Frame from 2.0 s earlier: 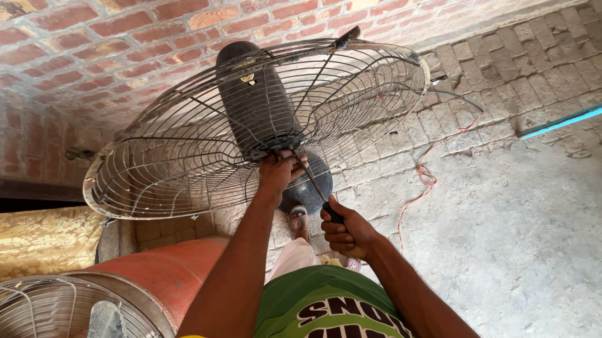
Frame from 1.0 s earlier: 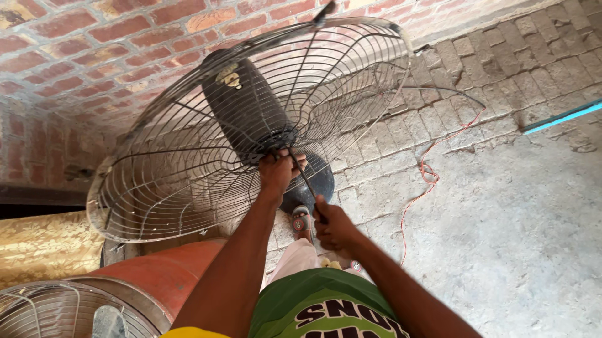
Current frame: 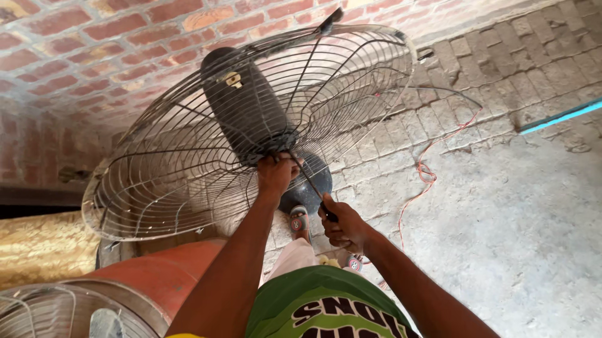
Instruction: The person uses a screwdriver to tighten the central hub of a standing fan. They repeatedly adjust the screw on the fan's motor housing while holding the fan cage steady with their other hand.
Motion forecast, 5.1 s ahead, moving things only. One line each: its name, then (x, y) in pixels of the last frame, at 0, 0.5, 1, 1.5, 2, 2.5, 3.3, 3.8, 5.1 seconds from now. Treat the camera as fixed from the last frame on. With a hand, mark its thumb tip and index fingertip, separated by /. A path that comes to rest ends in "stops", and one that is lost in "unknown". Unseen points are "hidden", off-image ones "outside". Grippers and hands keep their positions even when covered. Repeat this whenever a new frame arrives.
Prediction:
black-handled screwdriver: (318, 194) (312, 191) (322, 184) (318, 187) (310, 180) (311, 186) (312, 188) (313, 189) (319, 196)
left hand: (299, 158)/(294, 163) (299, 155)/(298, 158) (288, 155)/(294, 155) (303, 163)/(301, 158) (300, 158)/(299, 159) (294, 160)/(299, 159) (300, 166)/(312, 166) (302, 159)/(300, 160) (288, 148)/(290, 150)
right hand: (328, 192)/(327, 218) (320, 193)/(322, 219) (326, 192)/(335, 212) (330, 187)/(318, 212) (311, 188)/(319, 199) (314, 201)/(318, 205) (323, 190)/(315, 210) (318, 191)/(319, 206) (316, 203)/(327, 203)

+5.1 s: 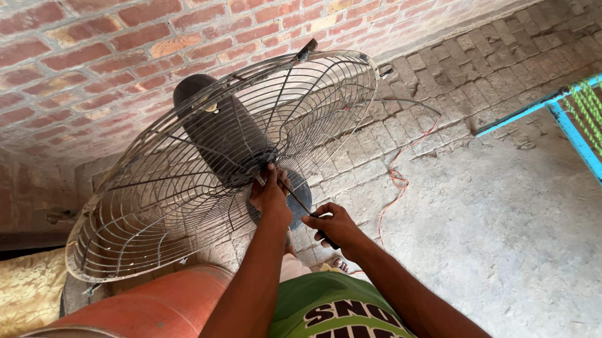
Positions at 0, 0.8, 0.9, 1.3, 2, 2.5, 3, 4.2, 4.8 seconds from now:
black-handled screwdriver: (307, 211) (319, 206) (319, 206) (320, 207) (336, 193) (327, 252) (295, 331) outside outside
left hand: (271, 167)/(273, 169) (267, 170)/(269, 172) (267, 167)/(268, 171) (262, 171)/(270, 174) (314, 224)/(319, 217) (331, 284)/(336, 271) outside outside outside
right hand: (304, 219)/(316, 218) (315, 215)/(327, 215) (316, 215)/(328, 215) (318, 215)/(330, 216) (330, 223)/(330, 219) (336, 283)/(335, 279) outside outside outside

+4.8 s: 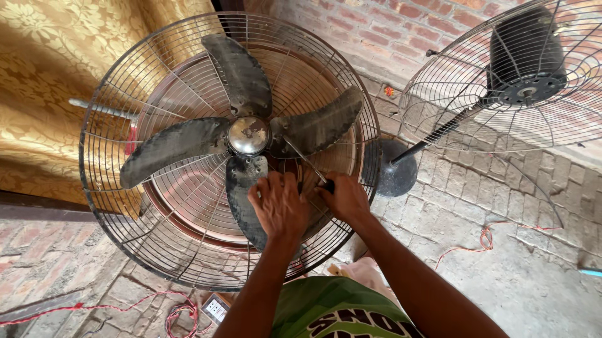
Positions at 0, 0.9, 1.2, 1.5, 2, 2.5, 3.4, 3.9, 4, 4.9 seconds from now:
black-handled screwdriver: (312, 167) (345, 163) (347, 160) (344, 144) (345, 160) (349, 169) (269, 185) (277, 197) (283, 195) (440, 176)
pliers with black and orange handles: (291, 171) (291, 171) (291, 171) (298, 182) (299, 202) (231, 217) (183, 211) (166, 209) (166, 209) hidden
left hand: (300, 196)/(289, 184) (311, 192)/(290, 180) (311, 199)/(297, 199) (314, 200)/(296, 201) (312, 214)/(296, 226) (223, 250)/(232, 262) (215, 234)/(201, 242) (231, 234)/(188, 219) (247, 223)/(213, 211) (417, 126)/(405, 122)
right hand: (317, 190)/(326, 185) (337, 179)/(346, 181) (338, 173)/(348, 178) (334, 152)/(334, 153) (336, 145)/(332, 145) (340, 154)/(338, 152) (263, 193)/(260, 193) (272, 205)/(268, 206) (277, 206)/(275, 200) (443, 179)/(420, 183)

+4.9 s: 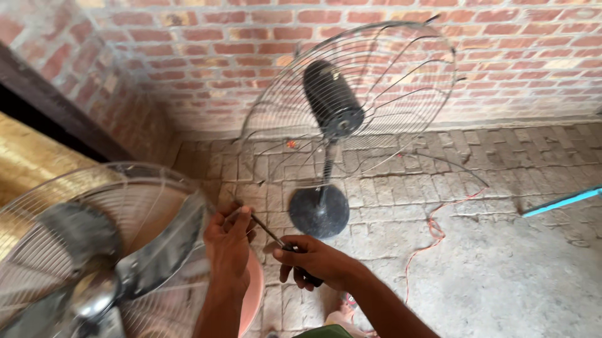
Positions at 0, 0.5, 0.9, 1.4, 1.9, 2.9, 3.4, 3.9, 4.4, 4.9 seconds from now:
black-handled screwdriver: (280, 244) (343, 190) (341, 167) (332, 163) (333, 164) (331, 163) (335, 153) (331, 151) (336, 151) (337, 147)
standing fan with rear wire cage: (342, 109) (342, 109) (342, 109) (342, 109) (342, 109) (342, 109) (328, 93) (324, 90) (329, 91) (329, 85)
left hand: (246, 210)/(242, 207) (317, 162)/(310, 156) (331, 138)/(327, 131) (325, 137)/(321, 131) (325, 141)/(319, 133) (312, 112)/(289, 117) (322, 113)/(296, 118) (322, 118)/(298, 120) (321, 115)/(298, 110) (319, 115)/(296, 105)
right hand: (275, 249)/(273, 255) (350, 190)/(336, 203) (347, 172)/(333, 180) (333, 169)/(325, 174) (338, 172)/(327, 177) (336, 167)/(327, 173) (340, 157)/(330, 166) (331, 159)/(333, 170) (334, 155)/(337, 169) (337, 152)/(338, 168)

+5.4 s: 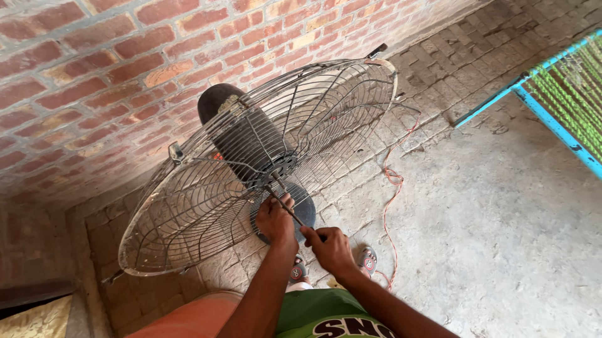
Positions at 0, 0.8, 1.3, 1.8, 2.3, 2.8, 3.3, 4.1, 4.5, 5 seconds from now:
left hand: (275, 201)/(279, 195) (278, 197)/(285, 192) (277, 196)/(284, 189) (277, 194)/(284, 188) (276, 192)/(285, 187) (280, 193)/(285, 191) (275, 194)/(284, 188) (284, 193)/(288, 191) (278, 193)/(286, 192) (275, 187)/(275, 187)
right hand: (303, 228)/(310, 249) (307, 243)/(315, 248) (307, 236)/(307, 250) (307, 235)/(306, 246) (305, 237)/(309, 248) (313, 230)/(303, 251) (316, 225)/(311, 247) (304, 238)/(313, 244) (304, 235)/(312, 247) (309, 232)/(317, 242)

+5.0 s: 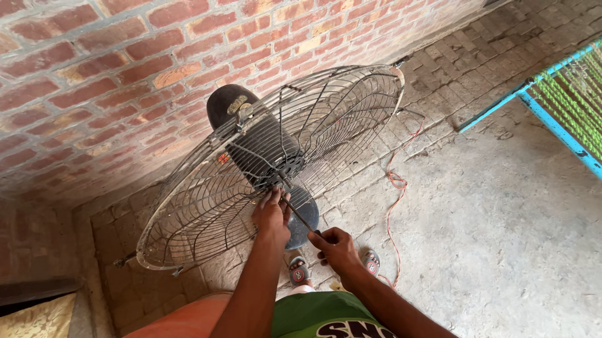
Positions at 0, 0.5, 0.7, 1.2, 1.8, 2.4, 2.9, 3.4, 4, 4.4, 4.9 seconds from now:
black-handled screwdriver: (308, 225) (302, 229) (301, 228) (302, 229) (306, 232) (306, 233) (307, 233) (308, 232) (310, 231) (310, 232) (312, 238)
standing fan with rear wire cage: (270, 165) (270, 165) (270, 165) (270, 165) (263, 171) (253, 173) stops
left hand: (276, 188)/(277, 188) (265, 188)/(274, 186) (267, 190)/(275, 184) (264, 192)/(275, 185) (266, 196)/(277, 188) (263, 195)/(267, 192) (257, 195)/(268, 190) (258, 198)/(267, 189) (263, 197)/(266, 193) (261, 196)/(272, 189) (262, 202)/(269, 195)
right hand: (311, 234)/(318, 243) (306, 235)/(309, 250) (303, 239)/(312, 246) (306, 237)/(314, 244) (311, 235)/(313, 245) (314, 236)/(316, 248) (315, 236)/(317, 248) (317, 236)/(318, 248) (319, 236)/(320, 247) (319, 236)/(321, 248) (322, 241)/(323, 254)

